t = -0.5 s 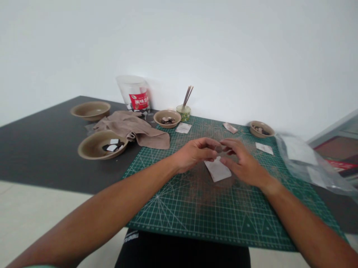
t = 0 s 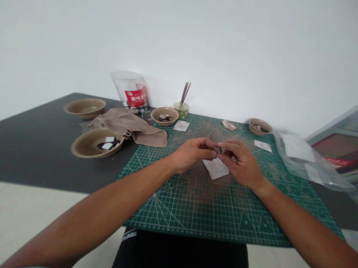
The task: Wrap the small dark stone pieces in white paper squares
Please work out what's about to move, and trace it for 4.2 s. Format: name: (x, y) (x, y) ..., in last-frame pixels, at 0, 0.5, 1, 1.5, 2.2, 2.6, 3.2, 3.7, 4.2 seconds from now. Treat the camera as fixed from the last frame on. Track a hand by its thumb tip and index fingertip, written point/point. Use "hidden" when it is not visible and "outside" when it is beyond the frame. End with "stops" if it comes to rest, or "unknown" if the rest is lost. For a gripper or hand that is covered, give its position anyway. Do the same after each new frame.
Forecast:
white paper square: (216, 167) (216, 167) (214, 172) stops
small dark stone piece: (218, 150) (226, 153) (217, 166) hidden hidden hidden hidden hidden hidden
left hand: (219, 156)/(217, 152) (211, 172)/(208, 163) (212, 174)/(206, 169) (207, 175)/(208, 165) (204, 176)/(204, 165) stops
right hand: (221, 156)/(218, 147) (225, 160)/(223, 154) (218, 171)/(216, 167) (216, 174)/(211, 169) (216, 173)/(211, 174) (216, 172)/(213, 174) (215, 171)/(213, 172) stops

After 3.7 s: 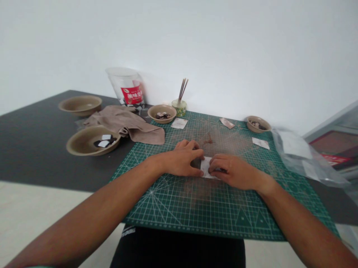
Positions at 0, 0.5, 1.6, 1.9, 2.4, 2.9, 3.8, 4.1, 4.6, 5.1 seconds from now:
right hand: (211, 171)/(209, 173) (210, 168)/(208, 170) (213, 166)/(212, 168) (214, 167)/(213, 169) (213, 172)/(212, 174) (212, 168)/(210, 170) (212, 169)/(213, 172) (214, 166)/(215, 168) (212, 172)/(213, 175) (214, 164)/(214, 167)

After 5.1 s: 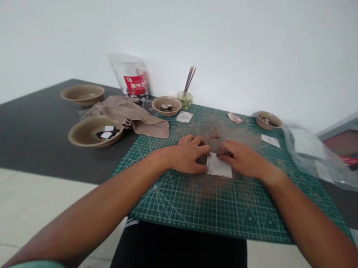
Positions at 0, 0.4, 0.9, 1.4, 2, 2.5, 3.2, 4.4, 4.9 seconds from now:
right hand: (222, 162)/(222, 165) (223, 166)/(223, 169) (222, 169)/(222, 172) (220, 165)/(220, 167) (220, 165)/(219, 167) (223, 164)/(223, 166) (223, 164)/(222, 167) (222, 173)/(223, 176) (221, 168)/(220, 171)

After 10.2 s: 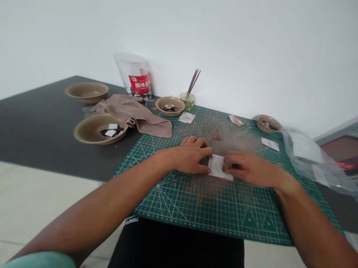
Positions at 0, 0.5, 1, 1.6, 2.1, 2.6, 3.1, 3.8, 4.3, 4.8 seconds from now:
right hand: (222, 168)/(221, 171) (221, 166)/(218, 167) (222, 166)/(220, 167) (216, 160)/(215, 160) (217, 164)/(216, 164) (218, 162)/(215, 162) (221, 166)/(220, 167) (219, 166)/(218, 167) (218, 165)/(216, 166) (223, 161)/(221, 162)

